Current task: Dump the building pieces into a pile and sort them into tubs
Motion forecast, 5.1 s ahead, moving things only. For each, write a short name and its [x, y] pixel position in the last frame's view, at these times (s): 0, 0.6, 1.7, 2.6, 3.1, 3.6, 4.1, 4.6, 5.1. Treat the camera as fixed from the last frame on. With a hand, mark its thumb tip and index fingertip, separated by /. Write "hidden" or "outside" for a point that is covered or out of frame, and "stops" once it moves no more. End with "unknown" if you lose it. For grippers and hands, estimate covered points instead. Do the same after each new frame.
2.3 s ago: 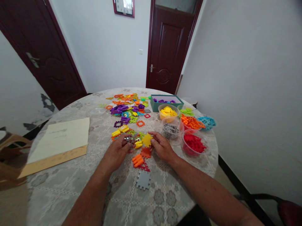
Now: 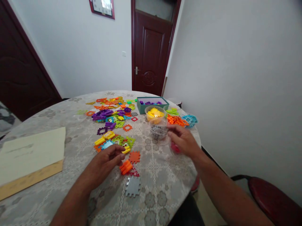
solid orange square tile: [135, 157] [135, 157] [135, 157] [136, 158] [138, 140] [138, 140] [179, 119] hidden hidden
orange ribbed tube piece: [126, 167] [126, 167] [126, 167] [127, 166] [124, 163] [124, 160] [122, 153] [125, 150] [128, 152]
left hand: [127, 154]/[126, 153] [119, 148]/[117, 147] [109, 148]/[109, 147] [125, 169]/[124, 166] [120, 168]/[123, 163] [121, 162]/[123, 160] [119, 156]/[124, 152] [120, 153]/[123, 147] [124, 154]/[125, 153]
right hand: [169, 133]/[166, 128] [195, 118]/[194, 116] [167, 124]/[164, 121] [136, 158]/[134, 155] [139, 142]/[140, 137] [143, 140]/[142, 134] [185, 117]/[181, 115] [184, 119]/[181, 117] [142, 151]/[137, 149]

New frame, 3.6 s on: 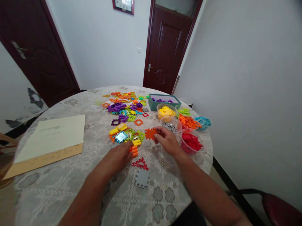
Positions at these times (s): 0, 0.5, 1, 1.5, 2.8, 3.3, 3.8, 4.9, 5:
solid orange square tile: [150, 134] [192, 119] hidden hidden hidden hidden hidden hidden hidden
orange ribbed tube piece: [134, 151] [133, 145] [136, 142] [138, 144] [165, 112] stops
left hand: [133, 153]/[134, 151] [132, 146]/[135, 143] [133, 143]/[135, 139] [138, 145]/[138, 145] [139, 145]/[139, 145] [136, 141]/[133, 140] [134, 141]/[131, 140] [128, 138]/[125, 137] [128, 138]/[126, 137]
right hand: [155, 135]/[154, 129] [199, 118]/[195, 116] [198, 120]/[194, 117] [154, 145]/[150, 143] [174, 104]/[173, 103] [212, 135]/[211, 134] [208, 136]/[207, 136] [192, 116]/[190, 113] [192, 116]/[190, 114]

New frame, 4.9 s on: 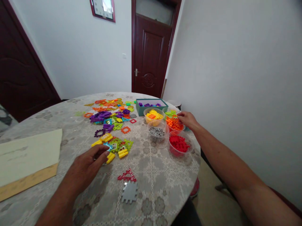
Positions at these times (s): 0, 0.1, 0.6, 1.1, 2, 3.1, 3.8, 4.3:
bunch of lime green pieces: [121, 145] [121, 145] [121, 145] [121, 145] [122, 151] [116, 152] [110, 150] [85, 152]
left hand: [111, 152]/[109, 150] [111, 152]/[109, 150] [109, 152]/[109, 150] [93, 153]/[96, 151] [106, 164]/[105, 166] [114, 152]/[114, 146] [112, 156]/[110, 146] [90, 154]/[85, 148]
right hand: [178, 118]/[176, 116] [178, 118]/[176, 116] [173, 116]/[173, 114] [160, 123]/[158, 122] [128, 150]/[126, 143] [124, 152]/[121, 150] [124, 147]/[122, 144] [116, 153]/[113, 146]

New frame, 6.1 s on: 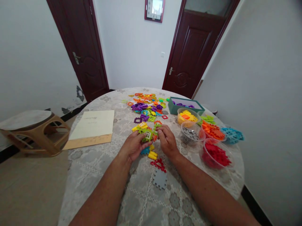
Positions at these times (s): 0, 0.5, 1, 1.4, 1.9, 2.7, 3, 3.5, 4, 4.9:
bunch of lime green pieces: [150, 134] [147, 133] [149, 134] [156, 142] [205, 129] [208, 119] stops
solid blue square tile: [145, 151] [145, 151] [145, 151] [145, 151] [145, 151] [145, 151] [145, 151] [144, 149] [149, 146] [160, 137]
left hand: [149, 135]/[148, 130] [151, 136]/[151, 131] [154, 140]/[153, 128] [160, 151]/[161, 133] [156, 136]/[155, 130] [141, 127]/[138, 125] [136, 126]/[135, 124] [141, 155]/[145, 139] [144, 148]/[146, 145] [142, 155]/[147, 141]
right hand: [158, 132]/[155, 130] [151, 140]/[148, 137] [150, 139]/[149, 129] [157, 145]/[154, 140] [206, 129]/[204, 123] [218, 112]/[218, 110] [203, 122]/[198, 120] [153, 161]/[152, 147] [150, 149]/[149, 145] [163, 138]/[162, 140]

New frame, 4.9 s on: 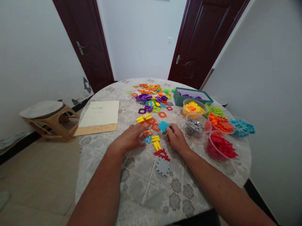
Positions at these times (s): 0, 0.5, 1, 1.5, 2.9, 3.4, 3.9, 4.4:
solid blue square tile: [163, 127] [162, 128] [161, 127] [165, 129] [250, 121] hidden hidden hidden
blue frame piece: [147, 139] [150, 134] [152, 129] [160, 131] hidden hidden hidden hidden
left hand: [145, 143]/[150, 130] [148, 135]/[149, 134] [150, 129]/[151, 131] [160, 133]/[158, 131] [157, 127]/[154, 127] [155, 125]/[153, 125] [146, 128]/[147, 127] [148, 130]/[150, 131]

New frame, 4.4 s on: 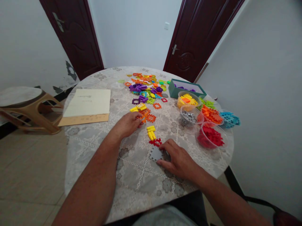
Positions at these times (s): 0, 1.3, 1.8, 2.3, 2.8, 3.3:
solid grey square tile: [157, 154] [191, 111] hidden hidden hidden hidden
grey window tile: hidden hidden [168, 127] [166, 125] [172, 126] [187, 115]
right hand: [160, 162]/[159, 152] [173, 123]/[171, 119] [182, 118]/[179, 118] [167, 128]/[169, 121] [174, 126]/[174, 123] [185, 115]/[182, 113]

